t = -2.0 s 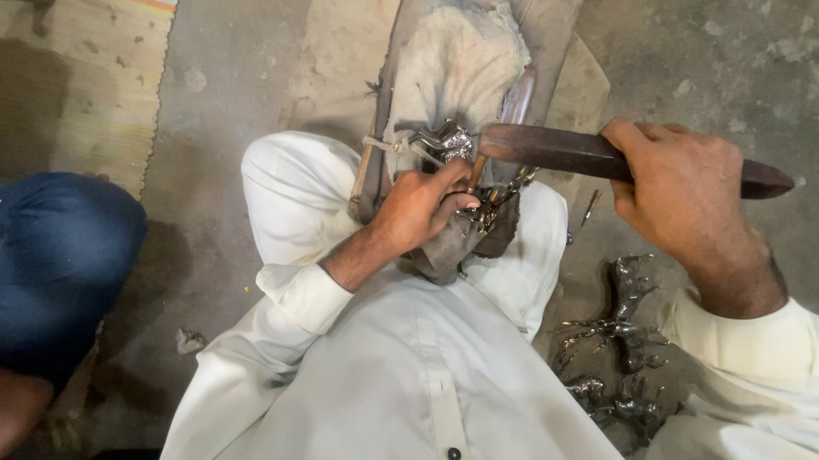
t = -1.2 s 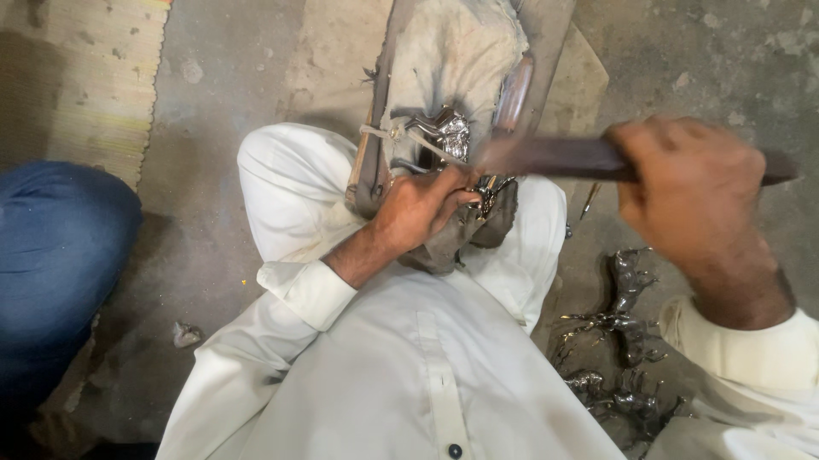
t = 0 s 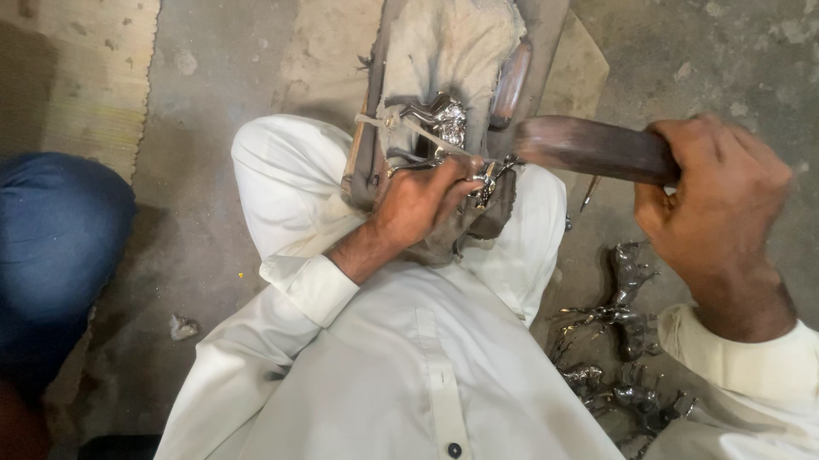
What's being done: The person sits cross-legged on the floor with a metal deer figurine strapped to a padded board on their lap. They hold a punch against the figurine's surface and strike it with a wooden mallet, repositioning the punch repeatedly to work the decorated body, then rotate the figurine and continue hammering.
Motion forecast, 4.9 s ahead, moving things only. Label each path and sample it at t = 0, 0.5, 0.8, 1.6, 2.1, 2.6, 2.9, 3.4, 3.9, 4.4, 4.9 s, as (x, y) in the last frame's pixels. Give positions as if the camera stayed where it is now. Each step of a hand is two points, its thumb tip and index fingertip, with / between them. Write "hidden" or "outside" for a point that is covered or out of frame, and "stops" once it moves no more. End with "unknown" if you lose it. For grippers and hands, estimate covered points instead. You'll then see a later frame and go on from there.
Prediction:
dark wooden mallet stick: (633, 155) (650, 159) (648, 194) (649, 164) (639, 138) (612, 148) (621, 154) (642, 168) (652, 177) (649, 178) (644, 178)
small brown-handled punch: (473, 172) (479, 176) (490, 203) (487, 177) (470, 164) (488, 153) (506, 166) stops
left hand: (482, 183)/(474, 163) (481, 191)/(471, 173) (468, 203)/(482, 191) (489, 188)/(475, 176) (488, 179)/(468, 159) (495, 179)/(489, 144) (501, 187)/(499, 161) (499, 190)/(497, 162) (502, 190)/(501, 161) (498, 189)/(499, 159) (493, 190)/(503, 155)
right hand: (644, 162)/(646, 148) (643, 174)/(640, 160) (645, 180)/(647, 170) (651, 164)/(651, 159) (637, 145)/(633, 125) (604, 173)/(612, 142) (613, 164)/(628, 142) (641, 174)/(650, 160) (652, 187)/(659, 168) (648, 190)/(655, 173) (639, 186)/(649, 171)

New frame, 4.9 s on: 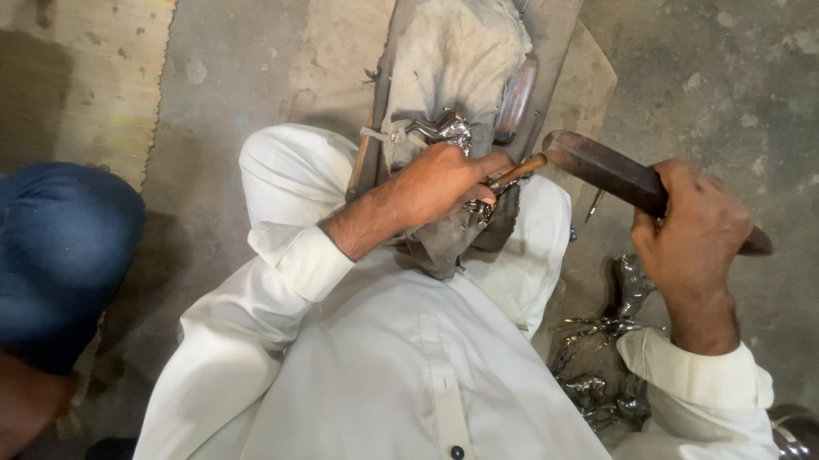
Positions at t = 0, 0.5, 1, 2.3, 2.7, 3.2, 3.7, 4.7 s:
dark wooden mallet stick: (650, 190) (645, 194) (645, 200) (632, 206) (622, 197) (544, 334) hidden hidden
small brown-handled punch: (513, 174) (512, 177) (508, 178) (502, 183) (444, 145) (298, 151) (333, 159) (390, 147)
grey cord strap: (407, 137) (407, 137) (407, 137) (407, 137) (407, 137) (407, 137) (407, 137) (440, 163)
left hand: (497, 200)/(507, 166) (490, 201)/(499, 176) (485, 196)/(500, 170) (479, 192)/(495, 177) (455, 169)/(464, 136) (312, 155)/(318, 154) (342, 158)/(355, 160) (415, 142)/(412, 137)
right hand: (645, 198)/(655, 184) (636, 199)/(654, 191) (638, 207)/(648, 193) (632, 214)/(645, 205) (600, 213)/(623, 207) (545, 262)/(553, 258) (518, 187)/(528, 149) (534, 151)/(534, 125)

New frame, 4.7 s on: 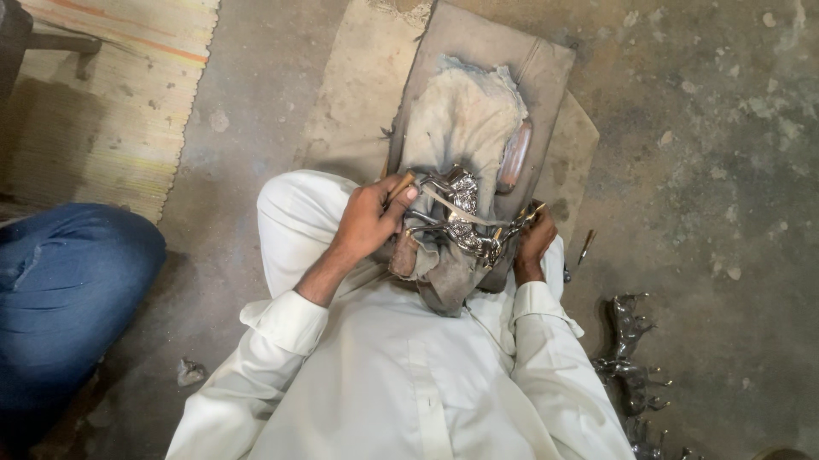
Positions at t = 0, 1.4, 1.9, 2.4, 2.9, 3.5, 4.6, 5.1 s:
small brown-handled punch: (397, 192) (352, 179) (378, 236) (399, 217) (389, 232) (393, 210) (381, 205) (379, 205)
shiny metal deer figurine: (462, 202) (462, 202) (458, 221) (462, 195) (453, 195) (461, 186) stops
grey cord strap: (457, 212) (450, 213) (460, 241) (457, 227) (462, 235) (451, 231) (456, 227) (457, 225)
left hand: (420, 188)/(416, 183) (383, 177)/(377, 197) (397, 260)/(391, 244) (420, 240)/(407, 221) (412, 244)/(389, 233) (418, 232)/(394, 213) (417, 231)/(393, 207) (416, 230)/(394, 198)
right hand: (528, 198)/(528, 174) (498, 254)/(515, 206) (482, 287)/(507, 272) (443, 254)/(472, 269) (428, 248)/(456, 264) (485, 233)/(480, 233) (508, 229)/(512, 220) (494, 218)/(490, 194)

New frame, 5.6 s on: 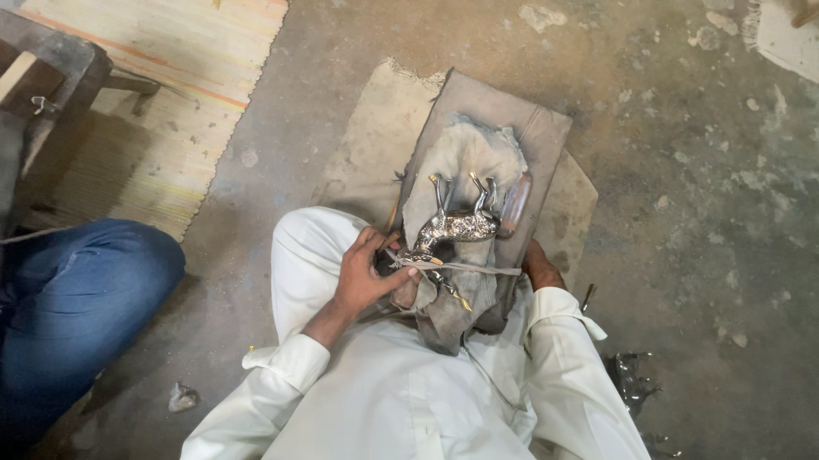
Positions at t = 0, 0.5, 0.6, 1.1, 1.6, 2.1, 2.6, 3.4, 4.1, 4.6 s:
dark wooden mallet stick: hidden hidden hidden hidden hidden hidden hidden (602, 324) (573, 213) (577, 210)
small brown-handled punch: (386, 241) (386, 240) (386, 241) (387, 240) (387, 241) (380, 216) (379, 207) (459, 217) (465, 224) (463, 223)
left hand: (418, 268)/(399, 238) (417, 266)/(398, 239) (418, 265)/(399, 236) (421, 263)/(402, 234) (422, 263)/(404, 234) (384, 216)/(392, 200) (394, 226)/(390, 199) (454, 246)/(453, 221) stops
right hand: (476, 228)/(481, 221) (501, 233)/(500, 228) (509, 235)/(506, 226) (512, 260)/(517, 244) (527, 274)/(529, 267) (473, 288)/(477, 277) (576, 333)/(584, 327) (581, 326)/(580, 317) (566, 230)/(576, 213) (565, 235)/(572, 214)

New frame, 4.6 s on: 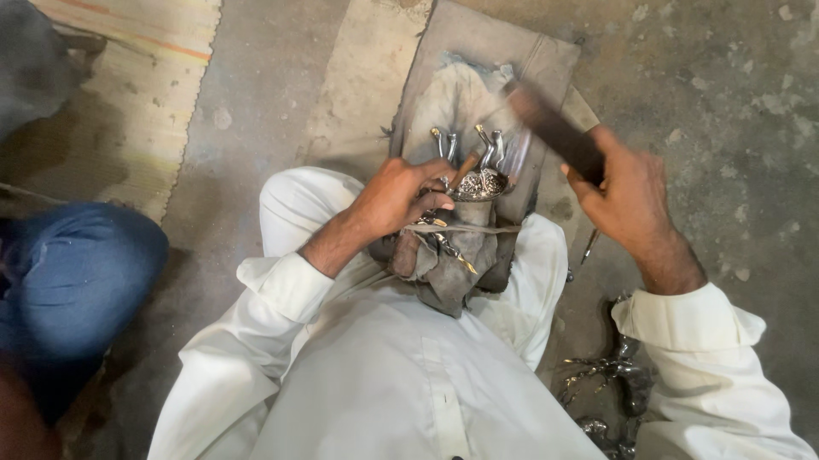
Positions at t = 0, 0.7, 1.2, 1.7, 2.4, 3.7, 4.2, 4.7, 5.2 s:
dark wooden mallet stick: (582, 153) (586, 150) (589, 142) (593, 140) (558, 176) (590, 138) (565, 169) (614, 190) (620, 192)
small brown-handled punch: (459, 176) (455, 178) (454, 176) (451, 177) (438, 173) (447, 177) (439, 170) (460, 176) (461, 174)
left hand: (452, 204)/(451, 178) (448, 203)/(448, 180) (446, 200)/(448, 180) (443, 202)/(446, 182) (437, 196)/(438, 174) (442, 198)/(442, 173) (446, 185)/(446, 155) (450, 190)/(473, 170) (459, 186)/(466, 173)
right hand: (569, 181)/(577, 159) (569, 170)/(587, 151) (570, 171)/(587, 152) (572, 170)/(592, 154) (550, 195)/(571, 179) (583, 168)/(589, 147) (552, 193)/(572, 172) (610, 191)/(617, 180) (617, 195)/(613, 178)

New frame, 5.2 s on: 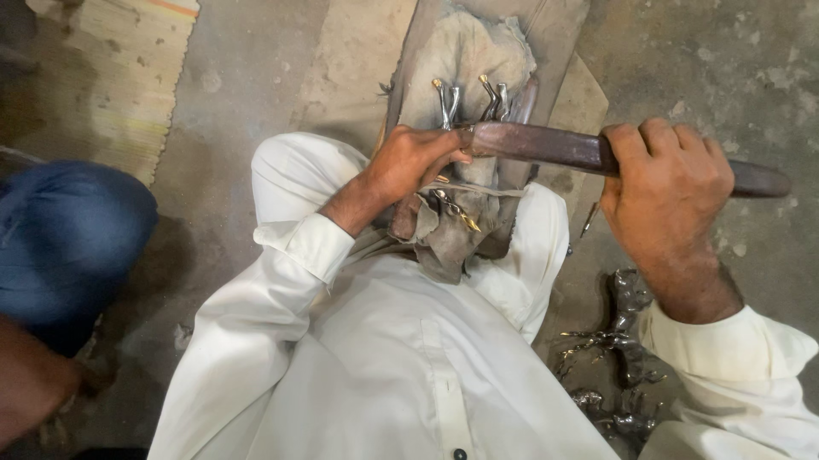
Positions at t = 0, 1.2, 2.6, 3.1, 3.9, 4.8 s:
dark wooden mallet stick: (624, 157) (619, 138) (602, 107) stops
small brown-handled punch: (461, 143) (464, 139) (460, 128) (457, 122) (455, 128) (450, 131)
left hand: (458, 156)/(467, 142) (446, 155)/(467, 130) (458, 148)/(453, 127) (452, 145)/(447, 125) (451, 152)/(446, 131) (450, 153)/(441, 132)
right hand: (621, 162)/(618, 142) (624, 142)/(631, 127) (595, 135)/(600, 114) (593, 128)/(598, 104) (589, 121)/(595, 99) (587, 116)/(592, 91)

